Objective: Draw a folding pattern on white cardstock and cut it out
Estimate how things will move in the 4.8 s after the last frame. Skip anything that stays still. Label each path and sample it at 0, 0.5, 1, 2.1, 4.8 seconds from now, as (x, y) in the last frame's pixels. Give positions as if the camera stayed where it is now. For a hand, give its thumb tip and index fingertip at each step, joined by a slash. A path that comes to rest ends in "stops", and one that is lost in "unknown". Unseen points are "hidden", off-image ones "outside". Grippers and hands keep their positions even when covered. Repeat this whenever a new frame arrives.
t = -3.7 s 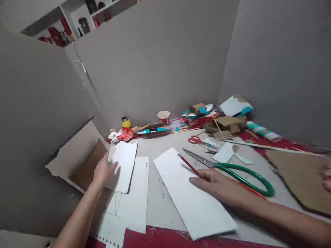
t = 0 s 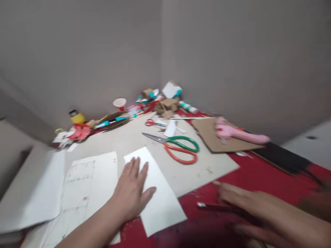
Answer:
white cardstock strip: (154, 192) (152, 191) (151, 190) (156, 183) (152, 172)
red pencil: (215, 206) hidden hidden (150, 132) (149, 134)
left hand: (151, 188)/(146, 165) (151, 191)/(146, 166) (144, 180)/(139, 161) (144, 168)/(125, 160) unknown

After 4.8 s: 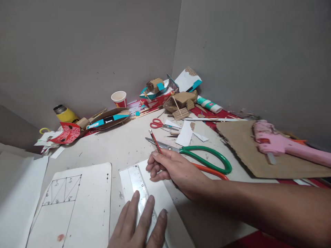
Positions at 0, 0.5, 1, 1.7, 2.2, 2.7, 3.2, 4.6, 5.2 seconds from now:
white cardstock strip: (159, 205) (161, 207) (161, 206) (159, 207) (159, 207) (159, 209) (165, 217) (167, 224) (167, 225)
red pencil: (156, 143) (156, 143) (156, 143) (155, 142) (156, 142) (156, 143) (166, 156) (164, 165) (164, 167)
clear plastic ruler: hidden (145, 207) (145, 207) (144, 207) (144, 207) (145, 208) (147, 220) (148, 226) (148, 227)
right hand: (151, 154)/(149, 163) (151, 153)/(150, 163) (151, 153)/(150, 163) (149, 152)/(150, 164) (149, 153)/(150, 164) (150, 153)/(150, 164) (157, 143)/(154, 164) (149, 181)/(154, 186) (149, 183)/(156, 189)

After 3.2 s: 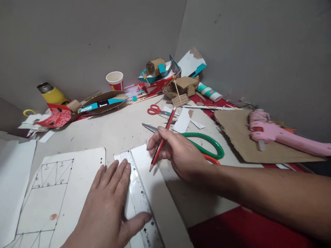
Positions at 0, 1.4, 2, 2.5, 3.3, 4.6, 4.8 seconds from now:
white cardstock strip: (157, 196) (158, 203) (158, 203) (159, 203) (159, 203) (148, 201) (148, 200)
red pencil: (162, 140) (159, 149) (159, 151) (160, 152) (165, 144) (159, 140) (159, 140)
clear plastic ruler: (140, 200) (141, 205) (141, 205) (141, 205) (141, 206) (128, 199) (128, 198)
left hand: (143, 209)/(132, 166) (146, 213)/(132, 167) (146, 213)/(132, 167) (146, 212)/(133, 167) (146, 213)/(132, 167) (131, 226)/(127, 172) (131, 227)/(123, 170)
right hand: (154, 127)/(149, 148) (143, 165)/(149, 169) (143, 166)/(150, 172) (144, 166)/(152, 171) (146, 160)/(149, 163) (143, 153)/(145, 157) (143, 153)/(144, 157)

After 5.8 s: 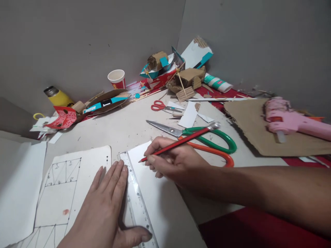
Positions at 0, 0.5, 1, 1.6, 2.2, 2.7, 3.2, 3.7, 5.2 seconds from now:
white cardstock strip: (155, 198) (159, 202) (159, 203) (159, 205) (160, 205) (159, 205) (158, 203) (159, 203) (167, 197)
red pencil: (178, 143) (168, 157) (165, 160) (165, 161) (166, 162) (166, 161) (173, 151) (177, 135) (187, 125)
clear plastic ruler: (137, 200) (137, 204) (137, 204) (138, 208) (139, 208) (138, 207) (137, 206) (137, 202) (162, 195)
left hand: (143, 232)/(130, 167) (147, 235)/(131, 169) (146, 234)/(131, 169) (145, 233)/(131, 168) (145, 234)/(131, 169) (147, 235)/(131, 169) (145, 233)/(130, 170) (145, 228)/(131, 169) (163, 204)/(157, 156)
right hand: (148, 159)/(149, 161) (146, 171)/(147, 173) (145, 172)/(146, 176) (142, 174)/(145, 177) (143, 173)/(145, 178) (145, 172)/(146, 178) (144, 167)/(146, 168) (148, 146)/(151, 148) (161, 135)/(169, 138)

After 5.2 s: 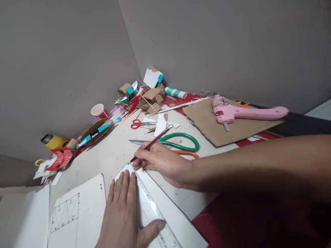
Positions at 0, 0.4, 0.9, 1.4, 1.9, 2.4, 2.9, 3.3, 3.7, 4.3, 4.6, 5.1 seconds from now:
white cardstock strip: (155, 210) (156, 208) (158, 212) (158, 216) (158, 218) (159, 215) (160, 216) (160, 217) (160, 217) (160, 217) (160, 217) (159, 222)
red pencil: (151, 143) (155, 143) (155, 141) (154, 142) (154, 142) (153, 140) (152, 151) (152, 151) (151, 153) (153, 157) (154, 157) (182, 210)
clear plastic ruler: (151, 209) (158, 206) (161, 208) (163, 206) (162, 204) (164, 202) (164, 203) (163, 203) (163, 203) (163, 203) (163, 203) (158, 205)
left hand: (158, 218)/(138, 174) (159, 216)/(138, 173) (141, 201)/(133, 171) (148, 201)/(131, 171) (150, 201)/(131, 171) (151, 202)/(131, 172) (152, 204)/(132, 173) (152, 203)/(132, 173) (153, 203)/(132, 172) (152, 203)/(132, 173) (153, 203)/(132, 173) (149, 204)/(130, 173)
right hand: (136, 155)/(138, 158) (139, 152)/(141, 156) (139, 152)/(141, 156) (138, 152)/(141, 158) (138, 153)/(140, 158) (141, 157)/(142, 158) (148, 172)/(145, 172) (148, 170)/(146, 173) (148, 171)/(145, 174) (149, 173)/(147, 174) (149, 173)/(147, 174) (159, 217)/(156, 197)

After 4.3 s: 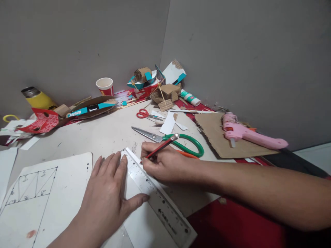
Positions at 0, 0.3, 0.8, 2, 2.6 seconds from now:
white cardstock strip: (148, 208) (148, 208) (147, 213) (141, 201) (148, 207)
red pencil: (159, 148) (160, 148) (181, 207) (149, 173) (134, 162)
clear plastic ruler: (154, 196) (154, 196) (151, 196) (134, 188) (143, 191)
left hand: (141, 193)/(127, 158) (142, 194)/(127, 158) (138, 193)/(125, 158) (150, 217)/(150, 194) (146, 219)/(148, 198)
right hand: (149, 163)/(148, 163) (148, 163)/(148, 163) (153, 209)/(152, 188) (143, 167)/(128, 167) (125, 167)/(124, 166)

